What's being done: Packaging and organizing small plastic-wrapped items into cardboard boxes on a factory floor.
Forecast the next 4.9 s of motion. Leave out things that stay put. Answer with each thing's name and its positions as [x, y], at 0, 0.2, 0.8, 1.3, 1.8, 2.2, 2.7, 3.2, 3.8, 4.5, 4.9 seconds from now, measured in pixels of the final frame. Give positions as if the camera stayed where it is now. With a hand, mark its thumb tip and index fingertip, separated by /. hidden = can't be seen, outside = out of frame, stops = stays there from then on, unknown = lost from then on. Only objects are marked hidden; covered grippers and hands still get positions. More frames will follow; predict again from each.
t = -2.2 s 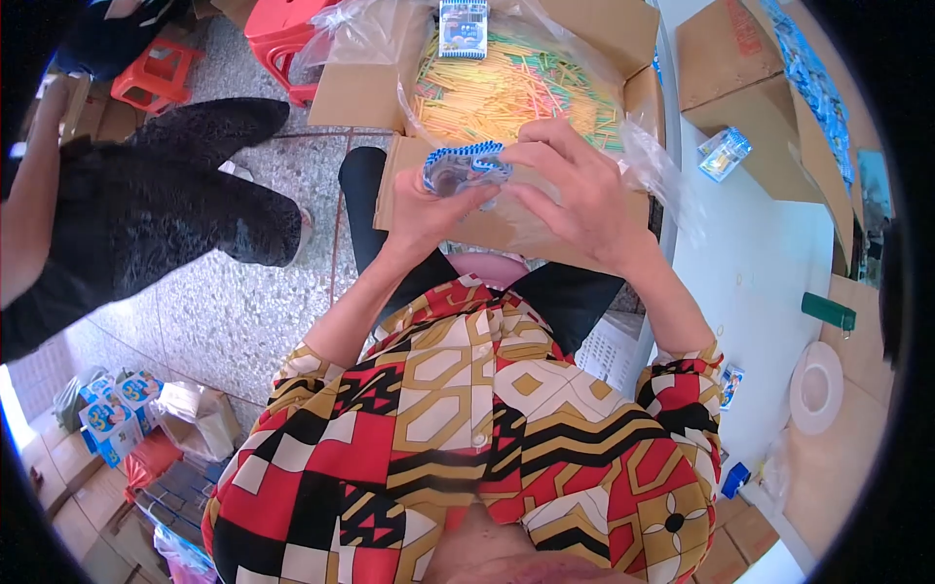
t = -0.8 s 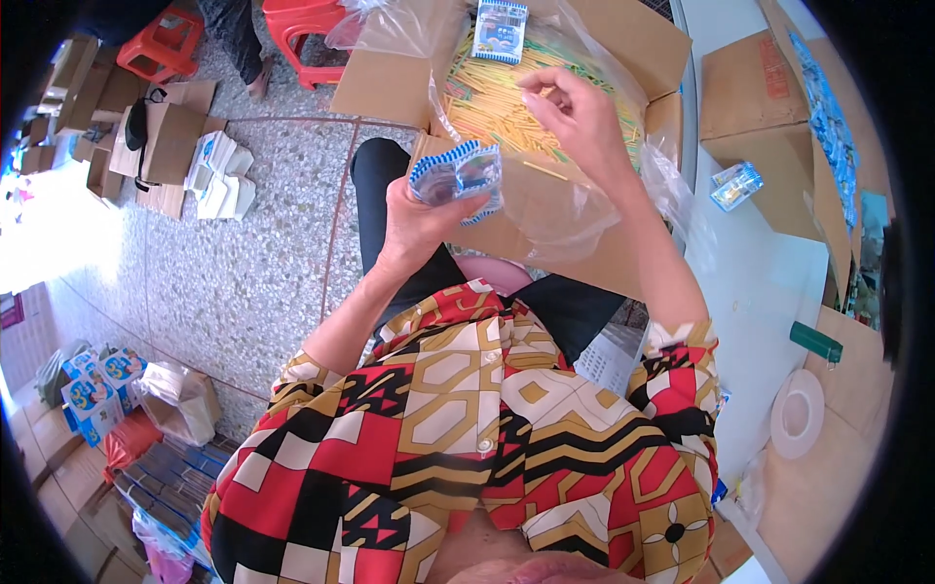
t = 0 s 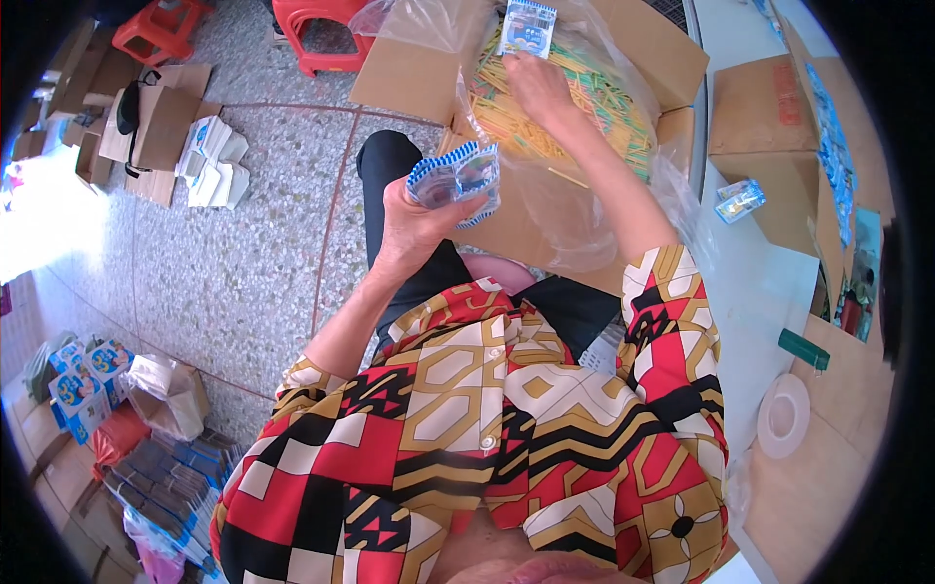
stack of blue-edged clear plastic pouches: [443, 178] [445, 179] [458, 178] [459, 180] [466, 181] [467, 182] [478, 185] [511, 174] [514, 171] [519, 163] [520, 155]
single blue-edged clear plastic pouch: [476, 180] [479, 182] [496, 184] [497, 185] [512, 190] [518, 193] [535, 204] [563, 193] [583, 204] [598, 208] [598, 198]
bundle of yellow sticks: hidden hidden hidden [528, 66] [567, 78] [594, 120] [585, 146] [668, 153] [647, 168] [655, 165] [643, 175]
left hand: [477, 201]/[471, 174] [479, 204]/[474, 175] [489, 204]/[485, 179] [492, 203]/[489, 180] [499, 207]/[496, 178] [499, 206]/[496, 178] [509, 210]/[506, 181] [531, 199]/[531, 178] [535, 198]/[529, 182] [552, 200]/[546, 133] [550, 193]/[553, 156]
right hand: [514, 74]/[513, 69] [525, 80]/[524, 73] [516, 80]/[514, 74] [526, 86]/[528, 81] [545, 75]/[541, 72] [572, 110]/[563, 103] [562, 132]/[554, 128] [634, 120]/[609, 107] [579, 156]/[564, 155] [591, 140]/[569, 136] [599, 169]/[577, 123]

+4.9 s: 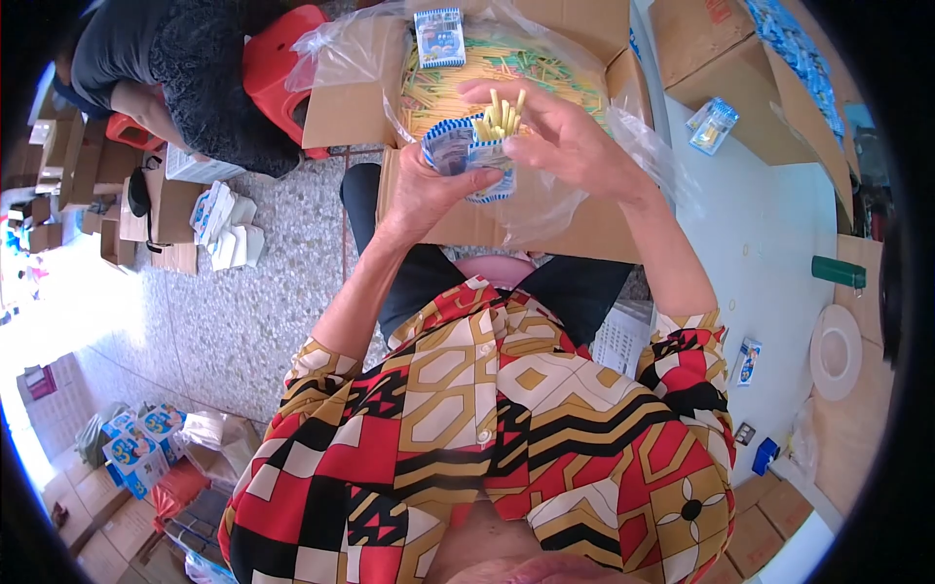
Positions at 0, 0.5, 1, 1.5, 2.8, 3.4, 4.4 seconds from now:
single blue-edged clear plastic pouch: [491, 165] [500, 155] [620, 113] [710, 130] [716, 141] stops
bundle of yellow sticks: [500, 123] [497, 126] [618, 123] [706, 140] [714, 147] stops
left hand: [494, 179]/[488, 143] [501, 171]/[496, 137] [481, 158]/[477, 131] [483, 164]/[477, 135] [486, 158]/[482, 137] [473, 153]/[471, 133] [462, 167]/[452, 144]
right hand: [509, 138]/[475, 103] [524, 130]/[513, 119] [660, 108]/[654, 96] [727, 145]/[730, 135] [485, 136]/[501, 105] [492, 126]/[496, 117] [492, 137]/[499, 125]

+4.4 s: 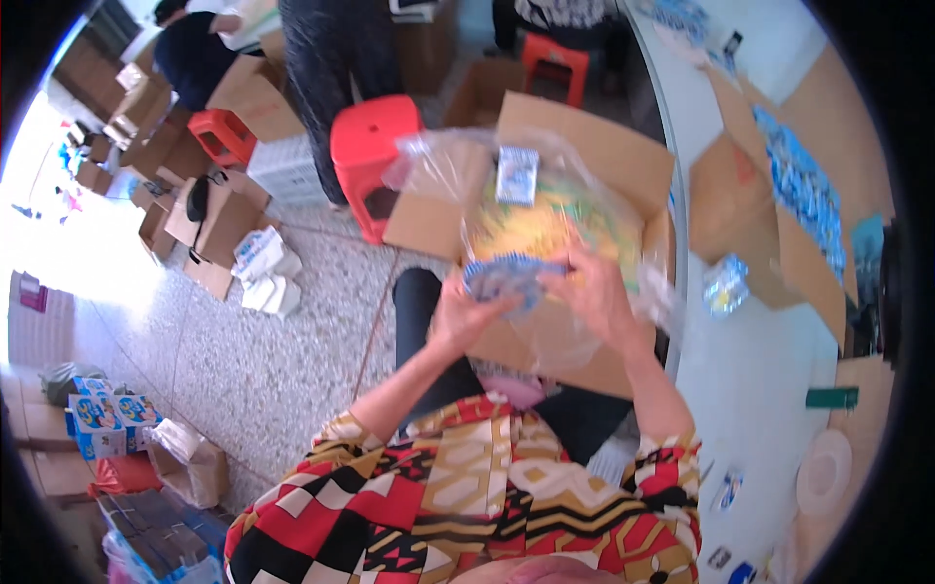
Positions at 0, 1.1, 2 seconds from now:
right hand: [544, 280]/[552, 270] [541, 281]/[545, 255] [534, 305]/[541, 296]

